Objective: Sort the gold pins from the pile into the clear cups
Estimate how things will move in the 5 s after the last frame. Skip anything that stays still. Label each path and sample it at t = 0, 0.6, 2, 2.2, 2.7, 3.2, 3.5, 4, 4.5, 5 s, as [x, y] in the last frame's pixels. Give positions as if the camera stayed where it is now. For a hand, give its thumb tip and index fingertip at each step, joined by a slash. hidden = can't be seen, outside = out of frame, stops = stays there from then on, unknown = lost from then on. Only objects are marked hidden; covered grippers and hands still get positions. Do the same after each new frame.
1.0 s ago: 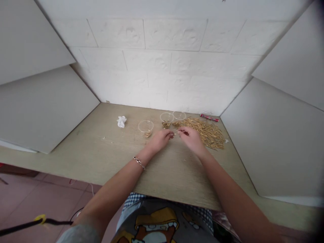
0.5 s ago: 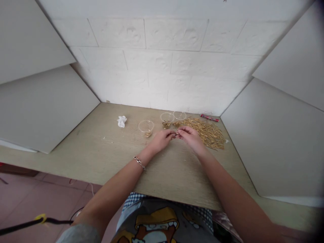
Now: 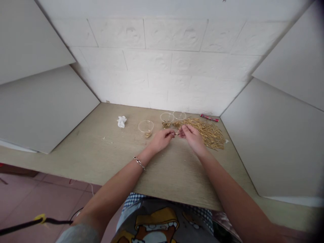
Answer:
right hand: [181, 126]/[180, 130] [179, 133]/[178, 133] [179, 134]/[175, 134] [178, 133]/[175, 133] [178, 133]/[174, 133] [177, 133]/[174, 134] [177, 134]/[173, 134] [177, 134]/[173, 135] [177, 135]/[173, 136] [176, 134]/[173, 138]

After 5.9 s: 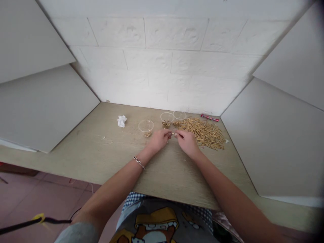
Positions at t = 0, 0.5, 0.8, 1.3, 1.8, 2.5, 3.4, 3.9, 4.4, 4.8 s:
left hand: [169, 134]/[172, 138] [172, 134]/[176, 133] [174, 132]/[176, 134] [174, 135]/[174, 137] [172, 134]/[176, 134] [170, 133]/[174, 129] [175, 133]/[176, 136] [177, 136]/[176, 136] [178, 136]/[180, 131] [176, 136]/[179, 132]
right hand: [176, 134]/[172, 136] [177, 132]/[173, 131] [176, 133]/[172, 133] [175, 134]/[175, 137] [179, 129]/[179, 134] [176, 132]/[177, 137] [183, 127]/[183, 136] [202, 122]/[203, 121] [212, 118]/[211, 117] [206, 122]/[198, 121]

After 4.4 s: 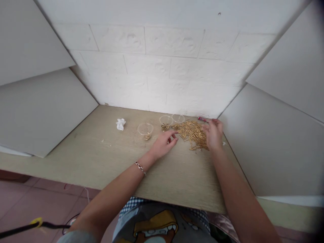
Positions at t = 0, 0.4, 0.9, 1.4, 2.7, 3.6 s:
left hand: [177, 139]/[179, 134] [175, 139]/[178, 135] [176, 140]/[179, 138] [176, 142]/[180, 139] [176, 143]/[179, 142] [173, 140]/[177, 138]
right hand: [210, 121]/[209, 120] [204, 125]/[196, 124] [203, 125]/[195, 124] [222, 125]/[207, 120] [219, 126]/[205, 122] [224, 129]/[212, 123]

